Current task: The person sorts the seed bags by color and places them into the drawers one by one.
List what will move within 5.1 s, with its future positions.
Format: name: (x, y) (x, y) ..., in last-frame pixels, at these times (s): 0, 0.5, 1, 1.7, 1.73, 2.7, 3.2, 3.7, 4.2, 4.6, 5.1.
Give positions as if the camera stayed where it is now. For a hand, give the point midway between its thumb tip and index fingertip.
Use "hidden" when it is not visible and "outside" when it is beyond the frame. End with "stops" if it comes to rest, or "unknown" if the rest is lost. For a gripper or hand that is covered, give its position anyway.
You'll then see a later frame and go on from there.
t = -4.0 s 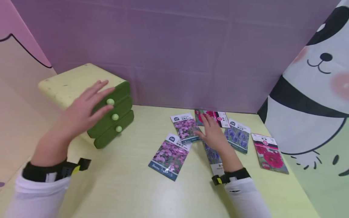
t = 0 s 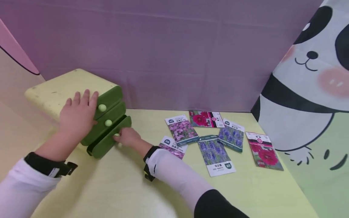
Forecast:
green drawer with round knob: (110, 137) (113, 139) (116, 143) (122, 150) (122, 150) (119, 150) stops
right hand: (119, 138) (126, 142) (135, 147) (146, 156) (146, 156) (181, 126) (184, 125) (184, 126) (183, 124) (183, 124) (188, 121)

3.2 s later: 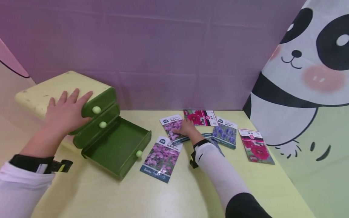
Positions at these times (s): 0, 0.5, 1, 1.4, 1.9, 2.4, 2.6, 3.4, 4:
pink flower seed packet: (174, 130) (173, 131) (171, 127) (173, 128) (177, 123) (182, 115) (177, 116) (159, 126) (157, 131)
right hand: (179, 124) (178, 126) (178, 123) (178, 124) (183, 120) (188, 113) (184, 114) (168, 123) (165, 125)

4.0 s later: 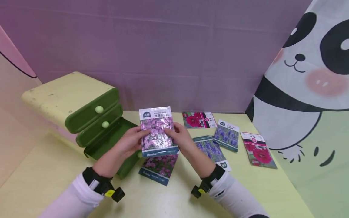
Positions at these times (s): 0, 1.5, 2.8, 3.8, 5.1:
pink flower seed packet: (158, 131) (142, 136) (125, 141) (119, 143) (119, 143)
pink flower seed packet: (159, 165) (159, 165) hidden (163, 162) (168, 155)
left hand: (151, 129) (136, 135) (122, 141) (116, 143) (112, 140)
right hand: (166, 127) (174, 131) unknown

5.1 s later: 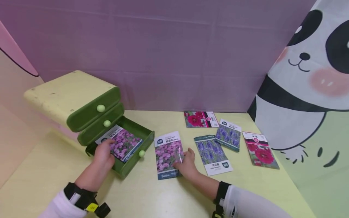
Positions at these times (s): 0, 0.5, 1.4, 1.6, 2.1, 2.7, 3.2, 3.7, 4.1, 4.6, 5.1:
pink flower seed packet: (121, 143) (122, 142) (110, 139) (110, 139) (110, 139) (110, 139) (110, 139) (110, 139) hidden hidden hidden
pink flower seed packet: (169, 155) (182, 143) (164, 140) (160, 143) (155, 147) (147, 146) (134, 146) (126, 142) (124, 141) stops
left hand: (113, 139) (118, 133) (150, 129) (152, 130) (150, 134) (141, 135) (127, 137) (121, 136) (115, 134) (114, 132) (116, 134)
right hand: (178, 160) (189, 148) (171, 147) (168, 149) (164, 153) (163, 152) (159, 161) (150, 158) (145, 159) (143, 157) (142, 155)

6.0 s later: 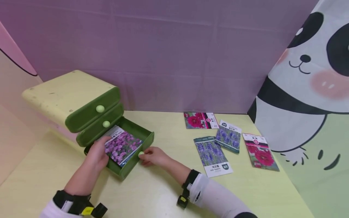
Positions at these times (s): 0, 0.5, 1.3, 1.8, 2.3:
green drawer with round knob: (121, 148) (122, 152) (119, 148) (118, 146) (112, 144)
left hand: (115, 135) (127, 128) (78, 85) (89, 94) unknown
right hand: (141, 156) (141, 156) (141, 157) (141, 157) (133, 151)

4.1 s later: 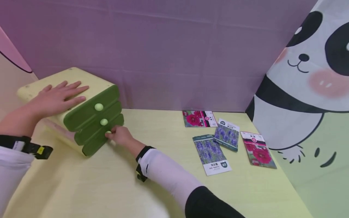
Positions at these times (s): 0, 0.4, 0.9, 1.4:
right hand: (109, 134) (109, 125) (105, 124) (105, 125)

